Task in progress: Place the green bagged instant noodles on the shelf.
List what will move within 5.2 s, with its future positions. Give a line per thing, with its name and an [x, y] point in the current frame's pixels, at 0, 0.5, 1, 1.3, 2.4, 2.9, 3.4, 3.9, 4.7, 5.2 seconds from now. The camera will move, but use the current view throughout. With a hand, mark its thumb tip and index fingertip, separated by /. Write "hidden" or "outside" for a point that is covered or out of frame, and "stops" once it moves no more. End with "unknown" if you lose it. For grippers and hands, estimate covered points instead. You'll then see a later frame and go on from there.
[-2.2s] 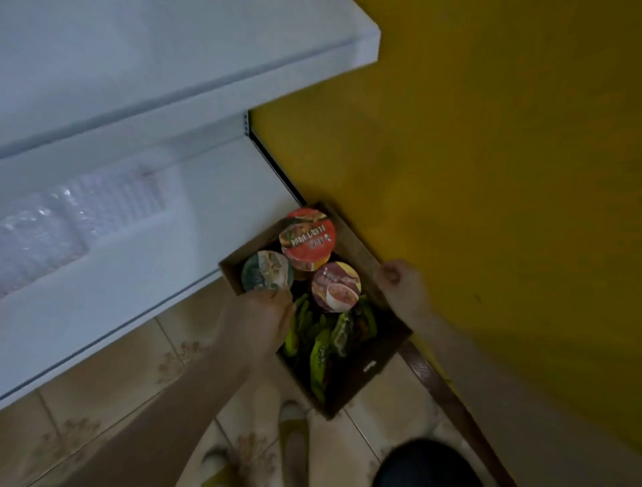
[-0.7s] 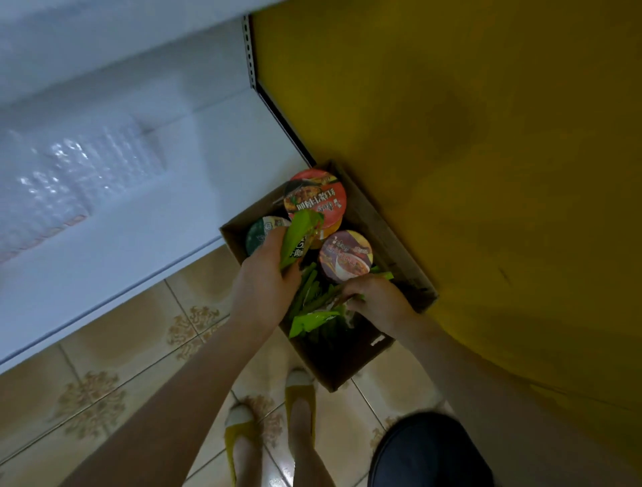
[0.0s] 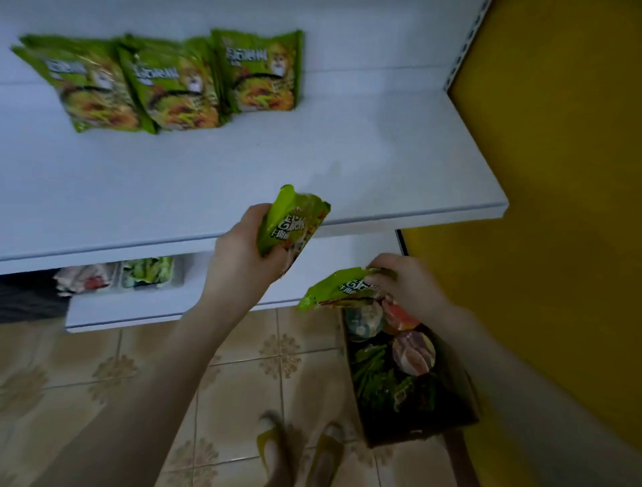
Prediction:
green instant noodle bag: [343, 290] [199, 196] [199, 140] [200, 143] [259, 88] [258, 89] [256, 92] [260, 84] [271, 90] [271, 90]
green instant noodle bag: [293, 226] [65, 190] [56, 167] [82, 174] [169, 120] [182, 125] [182, 127] [185, 128] [150, 156] [108, 114]
left hand: [283, 238]/[277, 205] [19, 210]/[1, 164] [13, 181]/outside [47, 184]/[30, 155] [146, 112]/[128, 83] [158, 117]/[142, 84] [158, 117]/[141, 84] [159, 117]/[144, 87] [80, 134]/[69, 121] [122, 188]/[116, 187]
right hand: [364, 275]/[365, 273] [207, 164]/[213, 167] [188, 105]/[191, 102] [181, 126]/[188, 114] [264, 71]/[266, 48] [257, 65]/[261, 40] [253, 69]/[259, 42] [274, 133]/[259, 109] [153, 131]/[144, 120] [97, 105]/[102, 97]

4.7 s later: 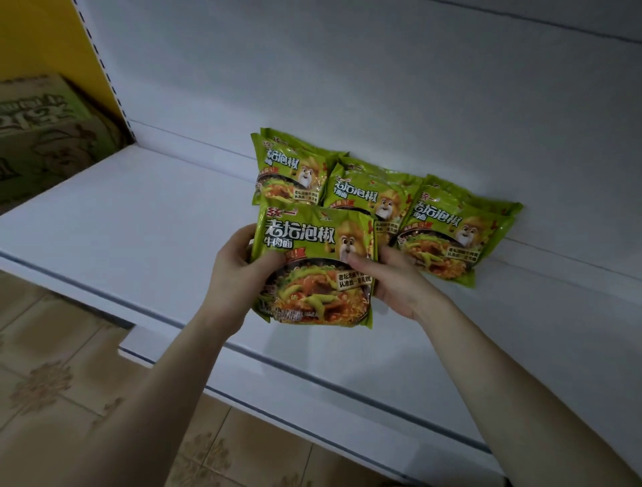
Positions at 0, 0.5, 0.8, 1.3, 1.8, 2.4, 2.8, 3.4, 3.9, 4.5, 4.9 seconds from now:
green instant noodle bag: [314, 265] [288, 200] [288, 195] [287, 188] stops
left hand: [293, 252]/[284, 228] [274, 288]/[262, 274] [274, 289]/[261, 275] [273, 289]/[260, 281] [269, 289]/[255, 281] [467, 482]/[447, 447] outside outside outside outside outside
right hand: [345, 257]/[342, 244] [293, 201]/[299, 194] [294, 197]/[304, 187] [297, 207]/[319, 202] [306, 227]/[320, 217] [544, 427]/[552, 403] outside outside outside outside outside

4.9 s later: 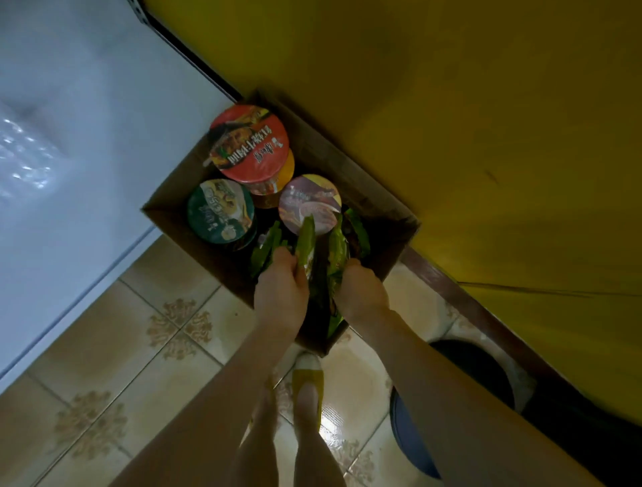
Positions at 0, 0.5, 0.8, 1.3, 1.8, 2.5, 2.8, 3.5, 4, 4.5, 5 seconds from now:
green instant noodle bag: [337, 266] [283, 285] hidden hidden hidden hidden hidden hidden hidden hidden hidden
green instant noodle bag: [305, 256] outside hidden hidden hidden hidden hidden hidden hidden hidden hidden
right hand: [343, 278]/[346, 270] [286, 251]/[301, 244] unknown

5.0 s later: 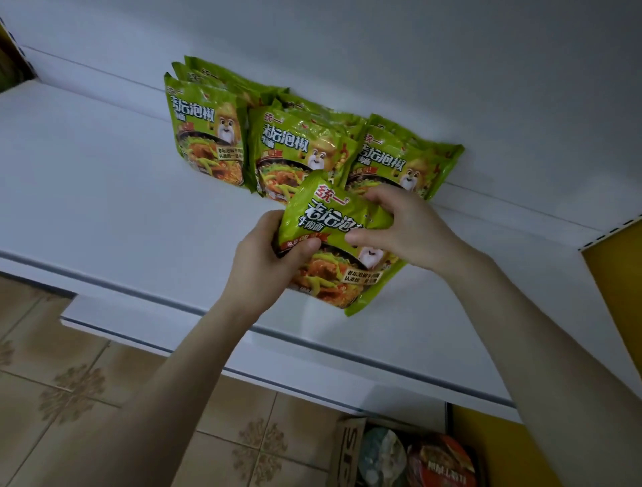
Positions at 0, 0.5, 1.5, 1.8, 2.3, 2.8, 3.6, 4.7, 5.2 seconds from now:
green instant noodle bag: [339, 244] [392, 201] [393, 189] [393, 190] stops
left hand: [323, 235]/[302, 214] [355, 284]/[336, 256] [359, 286]/[336, 261] [356, 286]/[335, 263] [376, 338]/[366, 326] outside outside outside outside
right hand: [342, 237]/[349, 206] [395, 182]/[407, 168] [378, 223]/[437, 208] [378, 225]/[440, 211] [438, 264]/[438, 251] [583, 486]/[582, 464] outside outside outside

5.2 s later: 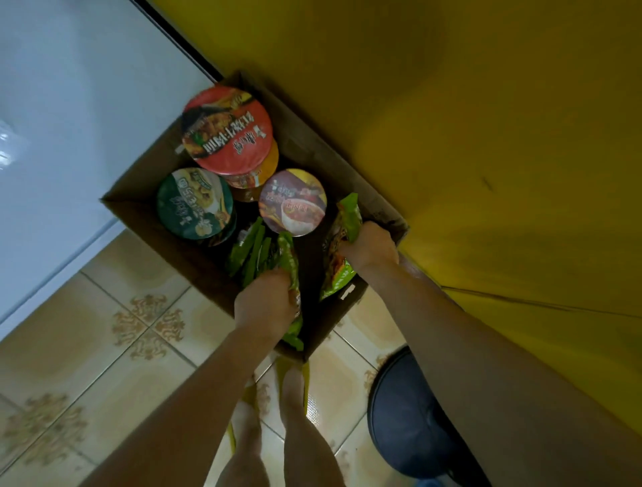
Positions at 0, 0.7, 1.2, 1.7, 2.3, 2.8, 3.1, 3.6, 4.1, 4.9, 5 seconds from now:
green instant noodle bag: [341, 249] [243, 90] hidden hidden hidden hidden hidden hidden hidden hidden hidden

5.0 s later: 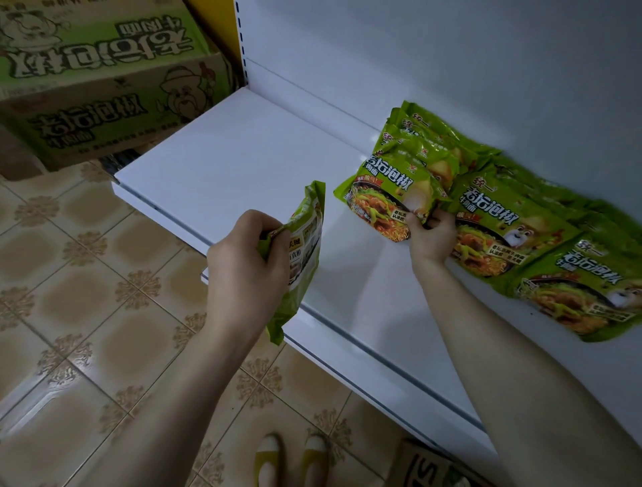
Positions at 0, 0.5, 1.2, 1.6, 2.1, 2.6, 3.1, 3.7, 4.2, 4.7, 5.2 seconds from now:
green instant noodle bag: [301, 256] [307, 259] [354, 231] [395, 255] [429, 286] [474, 230] [460, 220] [461, 216] [452, 211] [452, 211] hidden
left hand: [279, 229]/[283, 229] [289, 229]/[293, 230] [340, 206]/[346, 211] [345, 241]/[306, 216] [421, 295]/[401, 270] [433, 328]/[409, 291] [438, 333]/[411, 291] [436, 333]/[407, 296] [490, 437]/[475, 414] outside outside
right hand: [409, 213]/[427, 213] [417, 222]/[428, 221] [345, 293]/[362, 238] [433, 292]/[437, 267] [473, 313]/[478, 291] [510, 263]/[526, 250] [496, 248]/[516, 237] [505, 269]/[529, 251] [547, 360]/[556, 340] outside outside

